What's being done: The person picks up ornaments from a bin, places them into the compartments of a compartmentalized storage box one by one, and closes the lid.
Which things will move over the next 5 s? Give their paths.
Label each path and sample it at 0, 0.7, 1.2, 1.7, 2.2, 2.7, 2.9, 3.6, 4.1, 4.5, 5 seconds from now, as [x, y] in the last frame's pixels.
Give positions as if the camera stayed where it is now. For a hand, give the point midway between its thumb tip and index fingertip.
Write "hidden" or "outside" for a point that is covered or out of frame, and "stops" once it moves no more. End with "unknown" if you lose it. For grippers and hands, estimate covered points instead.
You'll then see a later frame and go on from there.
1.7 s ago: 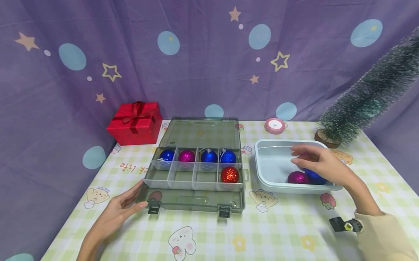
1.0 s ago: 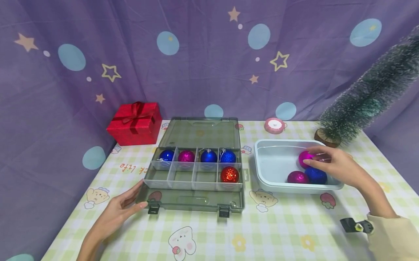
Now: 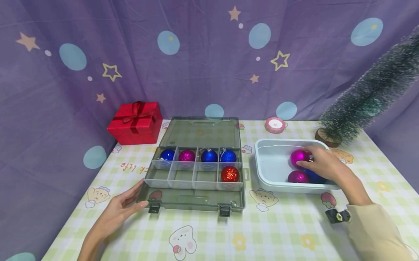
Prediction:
matte magenta ball ornament: [300, 159] [291, 159] [281, 154] [270, 151] [255, 152] [239, 155] [232, 158] [213, 163] [207, 169] [206, 175] [206, 175]
right hand: [294, 157] [285, 157] [276, 152] [266, 151] [252, 151] [234, 154] [227, 156] [208, 162] [202, 164] [206, 164] [229, 161]

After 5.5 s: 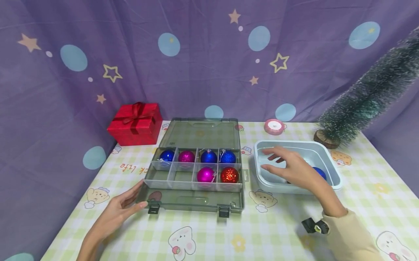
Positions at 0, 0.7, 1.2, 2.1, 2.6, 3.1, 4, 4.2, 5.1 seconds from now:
glittery magenta ball ornament: [298, 179] [298, 179] [295, 178] [287, 178] [278, 169] [269, 159] [241, 156] [230, 157] [206, 159]
right hand: [258, 159] [289, 165] [291, 171] [281, 178] [274, 166] [266, 157] [237, 154] [226, 155] [200, 157]

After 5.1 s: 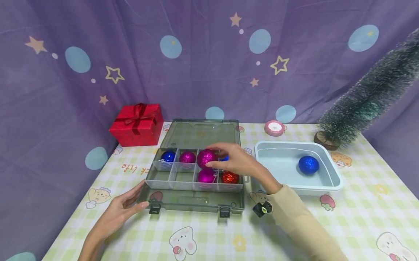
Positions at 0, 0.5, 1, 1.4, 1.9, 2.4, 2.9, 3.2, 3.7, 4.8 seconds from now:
glittery magenta ball ornament: [207, 159] [194, 158] [187, 162] [184, 164] [184, 175] stops
right hand: [201, 157] [189, 156] [181, 159] [177, 162] [183, 160] [207, 160] [240, 159] [259, 156] [287, 157] [297, 161]

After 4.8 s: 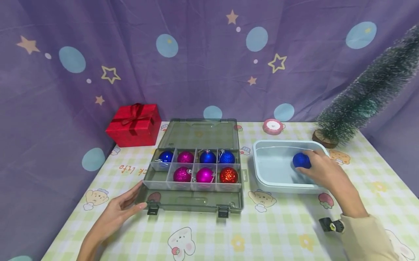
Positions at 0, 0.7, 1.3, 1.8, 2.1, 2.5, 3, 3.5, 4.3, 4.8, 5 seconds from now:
glittery blue ball ornament: [302, 162] [295, 160] [282, 158] [266, 153] [256, 152] [239, 152] [218, 152] [203, 151] [181, 155] [168, 160] [165, 161]
right hand: [295, 160] [289, 158] [277, 156] [263, 153] [253, 151] [236, 152] [214, 152] [198, 151] [175, 154] [162, 158] [159, 160]

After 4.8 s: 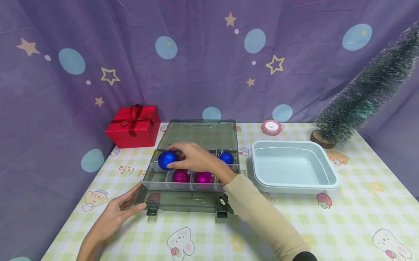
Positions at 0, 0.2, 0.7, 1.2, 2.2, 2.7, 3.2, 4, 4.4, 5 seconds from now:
glittery blue ball ornament: [168, 160] [164, 162] [160, 165] [159, 174] stops
translucent gray storage box lid: [199, 134] [199, 134] [199, 134] [199, 134] [199, 134] [199, 134] [199, 134] [199, 134] [199, 130] [197, 120]
left hand: [139, 191] [139, 191] [139, 191] [139, 191] [137, 151] [147, 130] [152, 125] [150, 127] [147, 124] [138, 120]
right hand: [162, 158] [158, 160] [153, 163] [159, 160] [228, 121] [234, 119] [227, 122] [226, 123] [228, 119] [233, 113]

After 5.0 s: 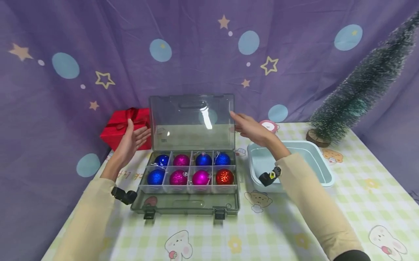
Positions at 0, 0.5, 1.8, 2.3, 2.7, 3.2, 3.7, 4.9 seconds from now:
translucent gray storage box lid: [192, 122] [189, 126] [187, 169] [186, 173] [187, 169] [186, 166] [185, 163] [186, 174]
left hand: [134, 123] [129, 130] [130, 177] [132, 186] [129, 181] [127, 175] [123, 173] [134, 188]
right hand: [228, 114] [231, 123] [233, 178] [232, 183] [232, 180] [232, 174] [233, 168] [233, 186]

